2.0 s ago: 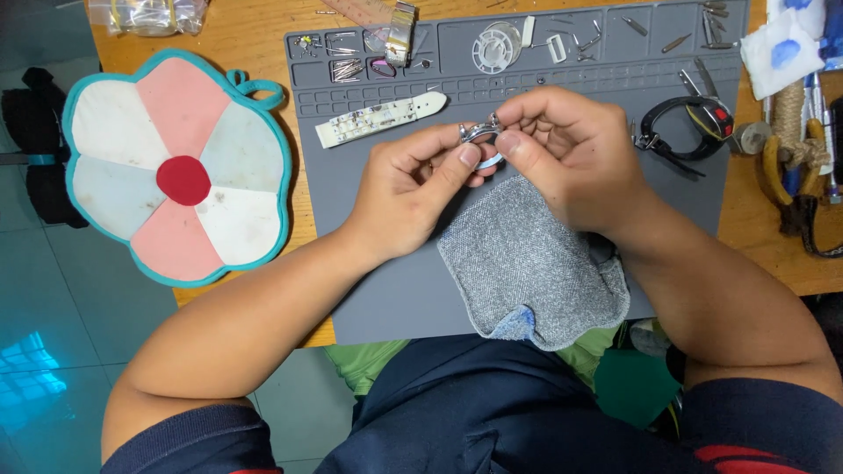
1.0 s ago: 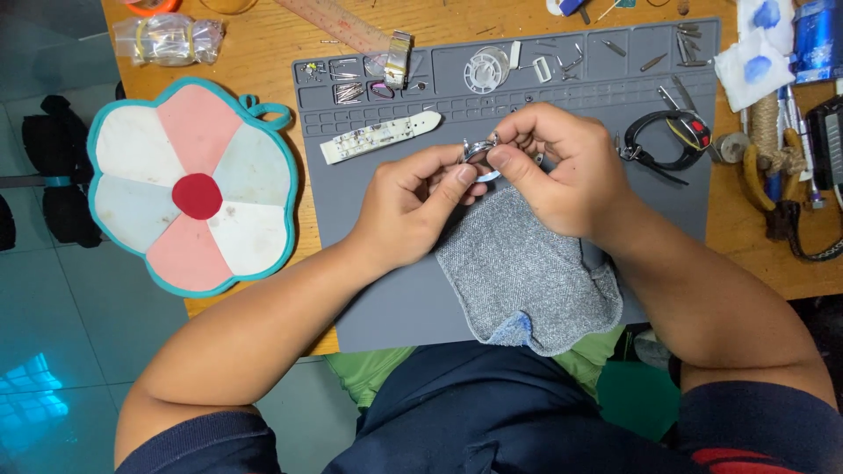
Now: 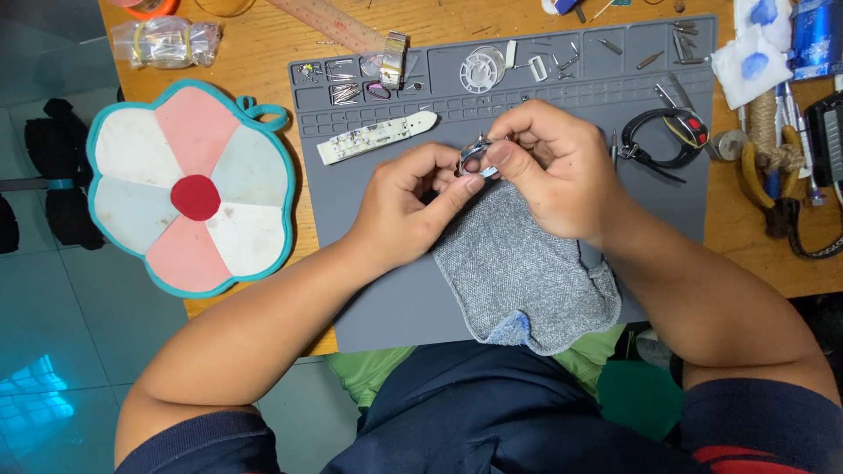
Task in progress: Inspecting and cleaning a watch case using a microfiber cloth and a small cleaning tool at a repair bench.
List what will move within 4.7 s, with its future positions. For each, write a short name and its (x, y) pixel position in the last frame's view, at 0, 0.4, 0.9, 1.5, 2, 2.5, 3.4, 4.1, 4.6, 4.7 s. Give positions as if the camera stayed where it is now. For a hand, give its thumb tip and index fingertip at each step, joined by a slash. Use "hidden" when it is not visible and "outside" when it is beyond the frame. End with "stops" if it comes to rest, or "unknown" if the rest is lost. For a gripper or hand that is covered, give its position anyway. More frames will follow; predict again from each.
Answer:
silver watch case: (476, 159) (468, 165) (475, 166) (455, 139) (457, 139) (468, 147) (484, 160) (490, 167) stops
clear round watch glass: hidden hidden hidden hidden hidden (515, 151) (489, 159) (490, 172) stops
left hand: (475, 178)/(469, 169) (477, 187)/(469, 176) (465, 176)/(475, 167) (439, 150)/(451, 142) (439, 150)/(454, 142) (456, 169)/(464, 152) (470, 185)/(478, 163) (473, 190)/(487, 162) stops
right hand: (492, 141)/(481, 143) (481, 152)/(477, 149) (487, 155)/(483, 150) (511, 257)/(509, 227) (507, 183)/(492, 166) (513, 164)/(510, 137) (492, 167)/(502, 136) (485, 177)/(497, 130) (485, 183)/(497, 144) (484, 185)/(495, 146)

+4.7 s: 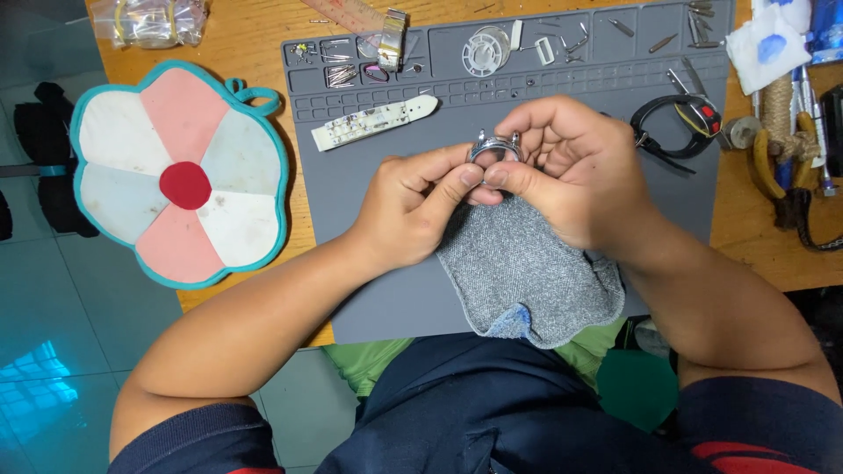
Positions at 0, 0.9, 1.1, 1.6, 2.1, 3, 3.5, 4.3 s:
silver watch case: (497, 154) (491, 152) (493, 155) (499, 166) (503, 182) (501, 192) (490, 182) (488, 176)
left hand: (475, 175)/(494, 153) (474, 167)/(495, 155) (474, 173)/(493, 164) (479, 185)/(497, 169) (477, 199)/(486, 191) (486, 197)/(489, 190) (473, 190)/(480, 179) (477, 189)/(482, 166)
right hand: (488, 173)/(501, 132) (488, 169)/(500, 123) (487, 171)/(499, 125) (491, 192)/(508, 144) (487, 201)/(516, 178) (494, 211)/(518, 195) (497, 197)/(504, 168) (502, 177)/(503, 164)

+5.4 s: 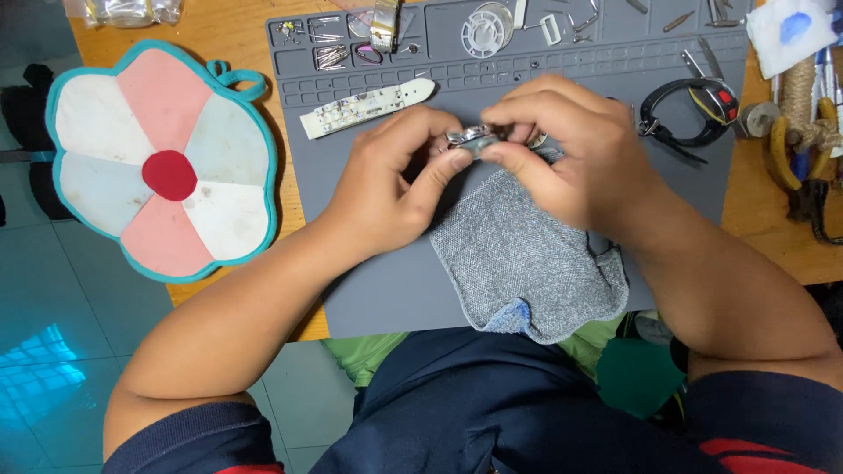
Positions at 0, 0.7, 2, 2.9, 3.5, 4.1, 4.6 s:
silver watch case: (473, 138) (481, 150) (472, 171) (467, 125) (473, 121) stops
clear round watch glass: hidden hidden hidden (467, 125) (473, 121) (471, 118) (501, 114)
left hand: (465, 151)/(458, 144) (474, 161)/(470, 146) (454, 173)/(454, 175) (454, 134)/(466, 118) (445, 129)/(474, 117) (444, 125)/(481, 125) (446, 128)/(480, 118)
right hand: (486, 147)/(489, 114) (493, 156)/(491, 143) (490, 165)/(494, 179) (468, 155)/(485, 105) (478, 147)/(488, 90) (494, 137)/(498, 137) (512, 127)/(519, 118)

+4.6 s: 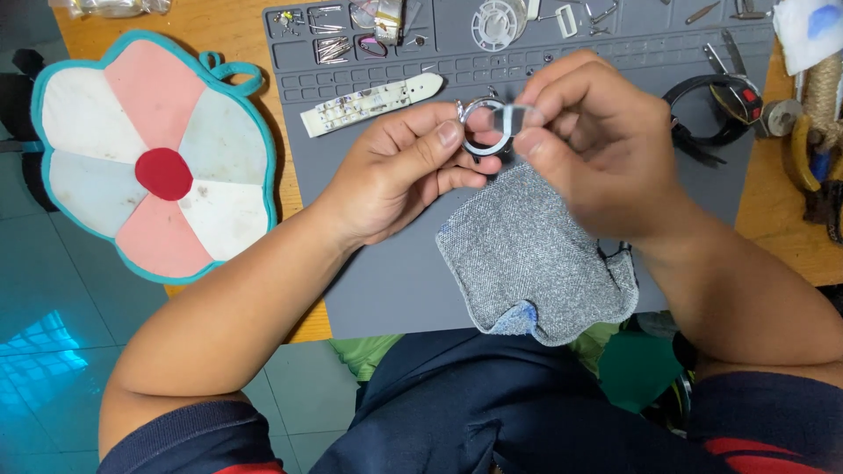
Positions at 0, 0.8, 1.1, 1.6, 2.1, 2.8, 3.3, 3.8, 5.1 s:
silver watch case: (485, 126) (488, 132) (489, 136) (490, 143) (491, 145) (487, 150) (487, 153) (489, 157) (489, 168)
clear round watch glass: (514, 121) (492, 131) (490, 134) (492, 146) (492, 151) hidden hidden hidden hidden
left hand: (456, 135)/(491, 124) (456, 140)/(494, 121) (465, 149)/(494, 127) (472, 161)/(495, 134) (466, 164)/(488, 125) (477, 162)/(483, 145) (480, 163)/(476, 157) (482, 167)/(482, 154) (480, 167)/(471, 175)
right hand: (525, 135)/(533, 126) (505, 142)/(511, 105) (492, 146)/(505, 115) (503, 149)/(526, 96) (501, 158)/(508, 128) (496, 156)/(498, 140) (500, 158)/(500, 146) (495, 163)/(502, 150) (500, 168)/(503, 165)

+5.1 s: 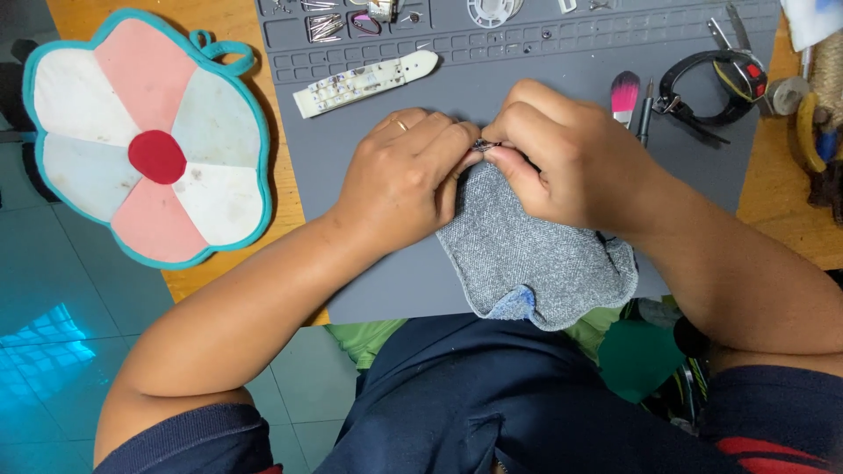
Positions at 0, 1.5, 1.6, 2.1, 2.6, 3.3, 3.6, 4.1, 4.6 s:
silver watch case: (483, 145) (479, 145) (479, 146) (471, 135) (474, 106) (486, 118) (499, 130) (487, 124) (480, 139)
left hand: (473, 142)/(465, 152) (465, 140)/(443, 157) (464, 140)/(442, 161) (468, 139)/(452, 144) (448, 105)/(458, 111) (462, 117)/(470, 118) (473, 144)/(477, 120) (473, 134)/(472, 124) (471, 140)/(464, 132)
right hand: (495, 146)/(498, 142) (490, 145)/(489, 141) (492, 146)/(488, 143) (486, 138)/(481, 125) (500, 130)/(495, 112) (481, 161)/(507, 126) (486, 138)/(507, 127) (498, 126)/(492, 96) (489, 143)/(484, 130)

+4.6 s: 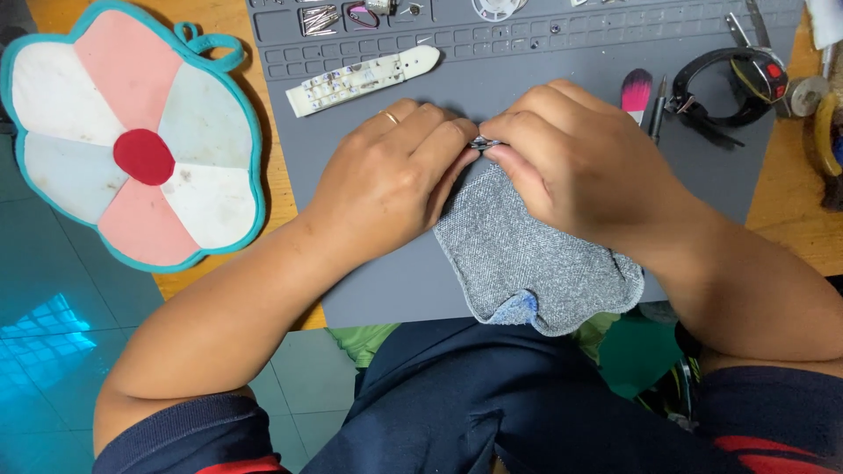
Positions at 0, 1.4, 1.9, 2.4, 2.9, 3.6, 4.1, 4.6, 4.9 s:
silver watch case: (483, 144) (480, 139) (489, 117) (476, 169) (492, 149) (498, 203) (483, 170) hidden hidden
gray microfiber cloth: (535, 246) (535, 246) (535, 246) (535, 246) (535, 246) (533, 166) (514, 168) (509, 230) (515, 217)
clear round watch glass: hidden hidden (489, 119) (476, 171) (492, 150) (496, 207) hidden hidden hidden
left hand: (475, 146)/(468, 137) (472, 154)/(467, 149) (478, 153)/(487, 145) (459, 129)/(467, 188) (471, 158)/(456, 171) (477, 215)/(503, 191) (475, 188)/(501, 146) (489, 225)/(496, 112) (490, 220)/(490, 115)
right hand: (493, 147)/(488, 133) (501, 150)/(496, 140) (507, 128)/(504, 115) (462, 205)/(489, 180) (569, 105)/(524, 126) (599, 179)/(628, 159) (517, 219)/(505, 121) (507, 174)/(507, 167) (501, 185)/(502, 189)

